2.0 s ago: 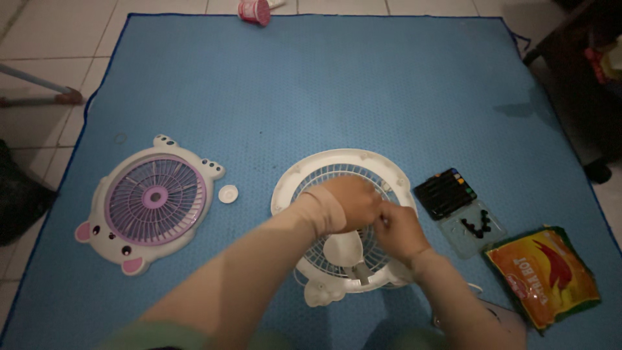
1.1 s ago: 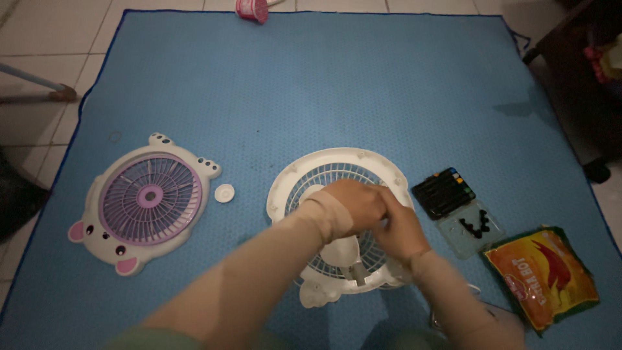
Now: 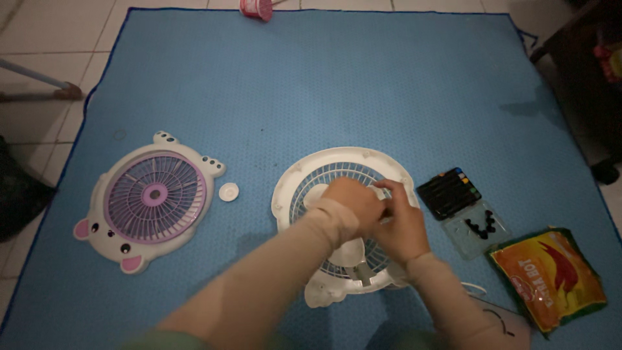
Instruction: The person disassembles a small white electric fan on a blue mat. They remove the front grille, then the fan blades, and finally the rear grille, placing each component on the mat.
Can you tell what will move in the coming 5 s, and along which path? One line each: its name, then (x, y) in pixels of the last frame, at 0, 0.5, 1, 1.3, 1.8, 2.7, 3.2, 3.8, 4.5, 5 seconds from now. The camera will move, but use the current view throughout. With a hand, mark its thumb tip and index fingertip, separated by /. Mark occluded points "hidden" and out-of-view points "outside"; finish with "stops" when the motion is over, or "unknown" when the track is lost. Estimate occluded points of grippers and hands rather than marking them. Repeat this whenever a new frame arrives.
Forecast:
white fan body with blades and rear grille: (345, 220) (345, 220) (345, 220) (345, 220) (345, 220) (341, 244) (354, 235) (354, 245) stops
small black screwdriver with red cap: hidden hidden hidden hidden (379, 212) (360, 199) (351, 206) (323, 243) (334, 236) (328, 236)
left hand: (376, 216)/(379, 215) (373, 219)/(374, 215) (374, 216)/(376, 214) (369, 215)/(385, 219) (376, 210)/(356, 208) (297, 211)/(295, 182) (293, 202)/(289, 202) (286, 258)/(285, 260) (307, 242)/(317, 213) (308, 237)/(319, 218)
right hand: (364, 220)/(377, 184) (367, 222)/(368, 181) (376, 216)/(375, 174) (371, 217)/(369, 203) (362, 213)/(364, 207) (366, 202)/(361, 197) (354, 208)/(348, 201) (325, 244)/(318, 240) (339, 243)/(333, 233) (333, 238)/(330, 230)

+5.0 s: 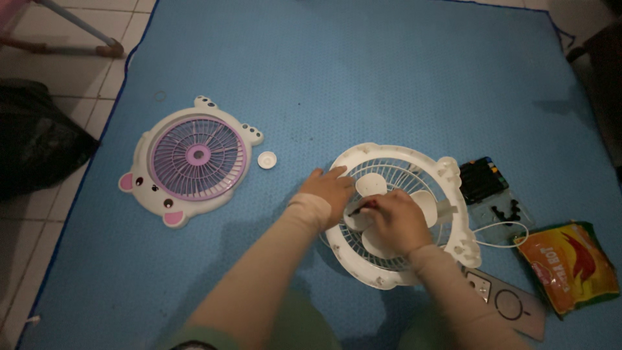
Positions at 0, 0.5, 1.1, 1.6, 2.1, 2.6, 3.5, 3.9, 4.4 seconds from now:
left hand: (341, 207)/(352, 191) (348, 216)/(366, 212) (358, 211)/(358, 208) (365, 207)/(363, 207) (368, 214)/(374, 209) (356, 213)/(353, 212) (373, 209)/(379, 199) (368, 220)/(369, 220) (362, 215)/(357, 208)
right hand: (367, 210)/(364, 203) (360, 224)/(355, 218) (374, 212)/(376, 191) (359, 216)/(369, 188) (361, 213)/(372, 176) (372, 227)/(370, 209) (361, 216)/(378, 186) (367, 219)/(367, 190) (360, 241)/(370, 217)

